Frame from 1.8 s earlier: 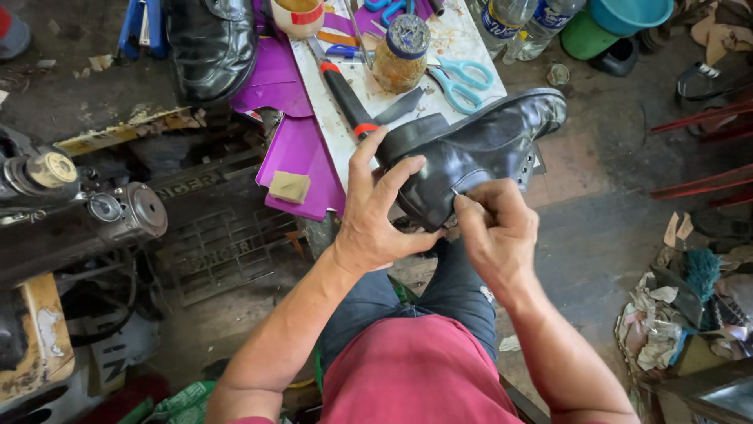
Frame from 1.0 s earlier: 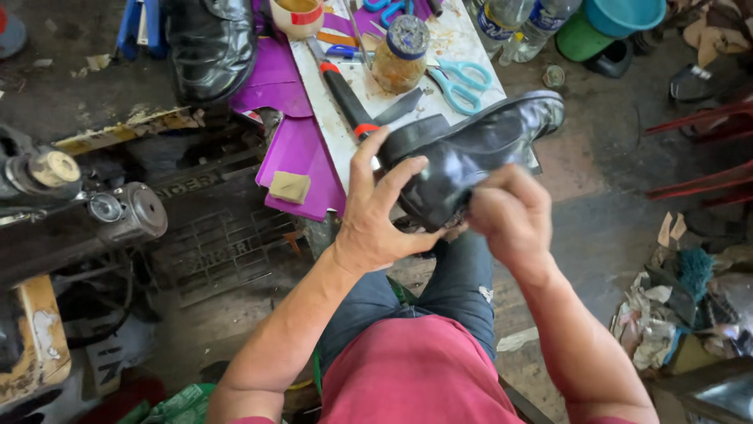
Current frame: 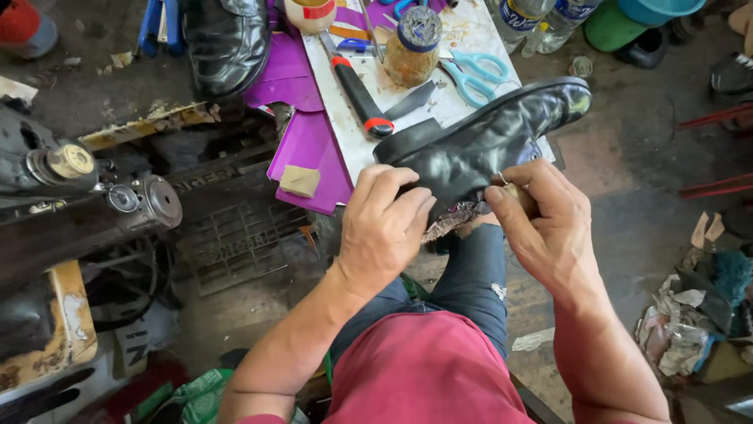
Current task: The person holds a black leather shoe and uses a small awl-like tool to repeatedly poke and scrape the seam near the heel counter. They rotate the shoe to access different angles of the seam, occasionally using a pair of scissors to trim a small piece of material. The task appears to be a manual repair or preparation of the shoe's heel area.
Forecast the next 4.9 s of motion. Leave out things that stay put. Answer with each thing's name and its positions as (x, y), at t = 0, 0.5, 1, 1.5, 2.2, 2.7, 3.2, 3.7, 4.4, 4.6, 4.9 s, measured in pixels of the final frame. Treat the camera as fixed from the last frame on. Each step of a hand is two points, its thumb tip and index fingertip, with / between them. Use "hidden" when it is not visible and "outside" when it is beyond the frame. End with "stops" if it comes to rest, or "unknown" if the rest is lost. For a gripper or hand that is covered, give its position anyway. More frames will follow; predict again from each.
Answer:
black leather shoe: (480, 144) (482, 144) (486, 138) (486, 139) (500, 136) (500, 136) (510, 126) (521, 134) (540, 243) stops
wooden-handled awl: (516, 196) (520, 195) hidden hidden hidden hidden (495, 176) (544, 221) (616, 290) (598, 289) (585, 302)
left hand: (436, 196)/(428, 193) (437, 205)/(435, 189) (449, 197)/(439, 197) (446, 201)/(449, 203) (388, 261)/(391, 268) (442, 229)/(453, 219) (482, 212)/(479, 215) (520, 218)/(490, 144) (530, 297)/(525, 227) (525, 290)/(525, 227) (517, 290)/(524, 230)
right hand: (494, 190)/(500, 184) (488, 185)/(501, 179) (474, 199)/(480, 167) (473, 196)/(476, 166) (504, 180)/(498, 164) (496, 183)/(495, 162) (498, 184)/(499, 163) (570, 155)/(563, 140) (609, 290)/(591, 256) (585, 294)/(582, 278) (569, 298)/(568, 285)

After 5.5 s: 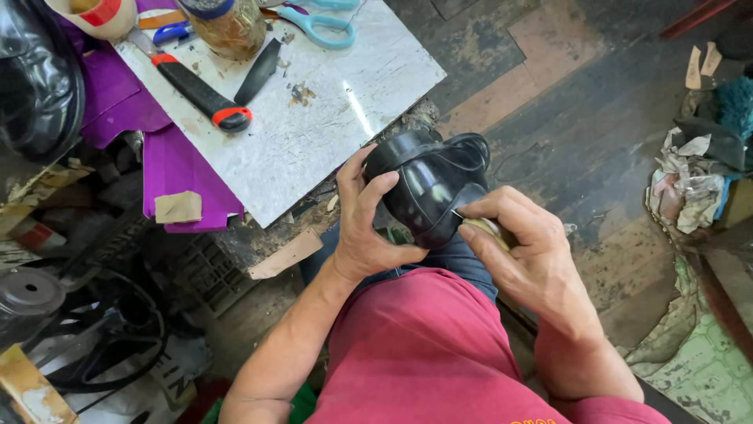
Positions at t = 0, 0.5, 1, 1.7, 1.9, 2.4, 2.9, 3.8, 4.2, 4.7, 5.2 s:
wooden-handled awl: (482, 227) (490, 212) (481, 224) (482, 221) (481, 220) (490, 195) (472, 202) (481, 204) (516, 219) (488, 219) (488, 217)
left hand: (430, 236)/(394, 177) (441, 242)/(390, 168) (439, 239)/(392, 169) (439, 239)/(390, 162) (440, 237)/(391, 162) (440, 241)/(388, 160) (441, 242)/(391, 161) (445, 238)/(397, 155) (440, 234)/(403, 156) (444, 238)/(407, 161) (449, 236)/(405, 155)
right hand: (465, 227)/(461, 215) (476, 210)/(471, 195) (459, 224)/(458, 214) (462, 222)/(460, 214) (460, 220)/(458, 213) (493, 196)/(481, 185) (462, 200)/(460, 190) (462, 206)/(467, 210) (503, 214)/(491, 195) (464, 218)/(477, 219) (463, 213)/(469, 215)

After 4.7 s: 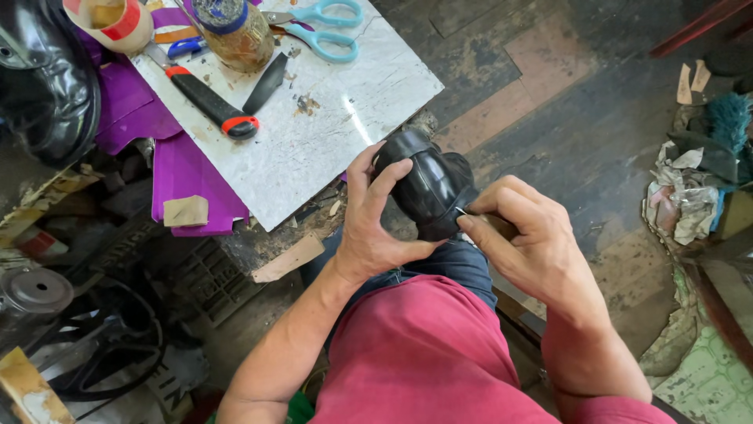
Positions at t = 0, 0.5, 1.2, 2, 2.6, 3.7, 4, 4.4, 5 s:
black leather shoe: (425, 181) (425, 183) (426, 184) (423, 185) (423, 181) (422, 181) (427, 184) (423, 180) (307, 271)
wooden-handled awl: (485, 221) (485, 219) (488, 198) (474, 212) (484, 220) (477, 215) (483, 210) (492, 204) (413, 261)
left hand: (443, 241)/(408, 166) (447, 239)/(406, 160) (445, 244)/(409, 161) (447, 243)/(410, 164) (447, 240)/(406, 156) (447, 241)/(406, 158) (447, 244)/(406, 159) (442, 243)/(399, 156) (341, 331)/(289, 217)
right hand: (462, 221)/(475, 221) (461, 216)/(467, 218) (470, 190)/(472, 195) (461, 208)/(463, 205) (467, 222)/(468, 215) (461, 212)/(462, 210) (509, 178)/(497, 173) (456, 205)/(457, 189) (386, 265)/(397, 263)

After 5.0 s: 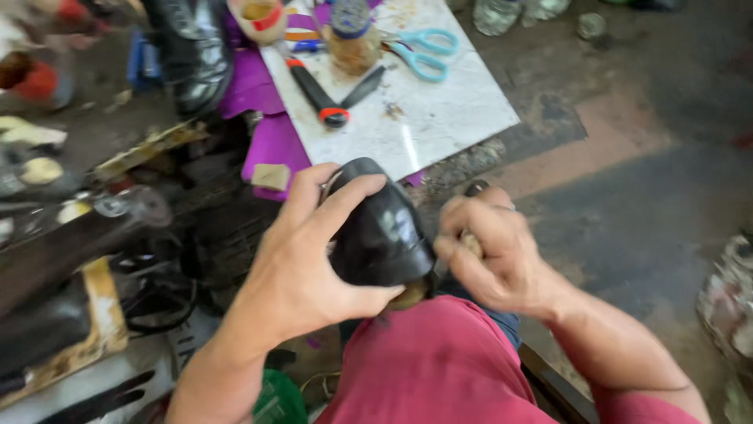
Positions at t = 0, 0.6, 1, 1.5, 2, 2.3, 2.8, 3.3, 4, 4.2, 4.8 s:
black leather shoe: (379, 231) (290, 233) (256, 241) (243, 256) (208, 294) (188, 282) (245, 168) (200, 139) (183, 163) (182, 169) (170, 175)
wooden-handled awl: (471, 244) (439, 202) (398, 236) (335, 257) (344, 149) (344, 154) (346, 166) (348, 183) (301, 198) (292, 202) (289, 202)
small tan block: (271, 177) (271, 177) (271, 177) (271, 177) (271, 177) (263, 176) (307, 64) stops
left hand: (392, 292)/(378, 181) (303, 299)/(277, 181) (295, 292)/(236, 194) (281, 302)/(226, 208) (238, 337)/(187, 255) (218, 324)/(166, 244) (275, 222)/(236, 126) (254, 200)/(168, 89) (252, 217)/(142, 127) (249, 222)/(141, 136) (241, 228)/(114, 149)
right hand: (446, 242)/(455, 244) (423, 203)/(419, 190) (389, 245)/(372, 231) (305, 265)/(296, 254) (340, 160)/(347, 164) (260, 193)/(269, 165) (324, 74)/(341, 86) (324, 191)/(316, 167) (273, 211)/(268, 189) (265, 215)/(264, 195) (267, 212)/(257, 190)

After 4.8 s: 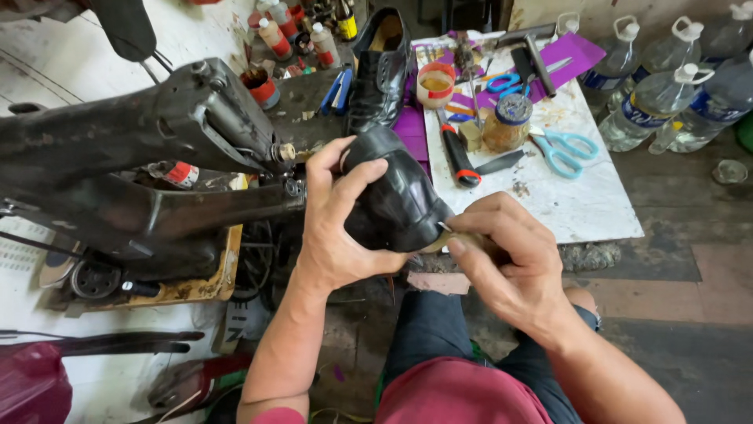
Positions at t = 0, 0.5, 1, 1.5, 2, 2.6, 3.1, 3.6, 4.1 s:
black leather shoe: (395, 193) (391, 201) (381, 201) (375, 194) (386, 202) (389, 196) (432, 194) (454, 174) (451, 174)
wooden-handled awl: (473, 240) (463, 250) (450, 239) (455, 234) (461, 228) (491, 230) (515, 232) (532, 232) (551, 232)
left hand: (414, 246)/(381, 168) (413, 255)/(376, 178) (409, 251)/(367, 174) (398, 240)/(354, 162) (415, 258)/(379, 175) (408, 249)/(376, 168) (449, 248)/(442, 164) (473, 228)/(459, 132) (470, 231)/(457, 137)
right hand: (454, 241)/(451, 224) (438, 251)/(435, 233) (431, 235)/(432, 231) (481, 208)/(481, 199) (436, 230)/(439, 223) (507, 200)/(518, 203) (491, 235)/(495, 248) (551, 225)/(525, 190) (519, 232)/(515, 217)

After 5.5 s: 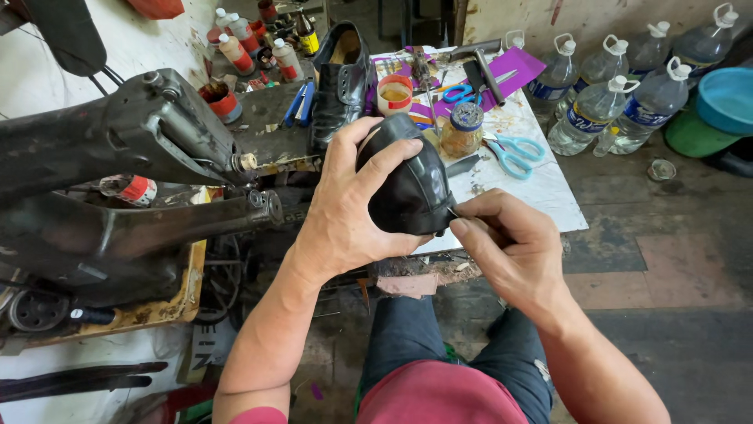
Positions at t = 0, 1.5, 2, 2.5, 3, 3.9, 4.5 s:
black leather shoe: (408, 179) (412, 175) (416, 176) (423, 172) (459, 181) (492, 161) (488, 159)
wooden-handled awl: (478, 225) (484, 227) (486, 226) (493, 230) (529, 218) (531, 225) (528, 218)
left hand: (427, 232)/(415, 142) (434, 229)/(419, 140) (438, 228)/(429, 142) (441, 228)/(436, 137) (463, 230)/(479, 147) (501, 204)/(506, 134) (497, 204)/(500, 131)
right hand: (456, 224)/(459, 216) (465, 224)/(464, 219) (465, 219)/(467, 221) (472, 224)/(473, 221) (510, 210)/(514, 206) (517, 218)/(514, 207) (515, 210)/(512, 203)

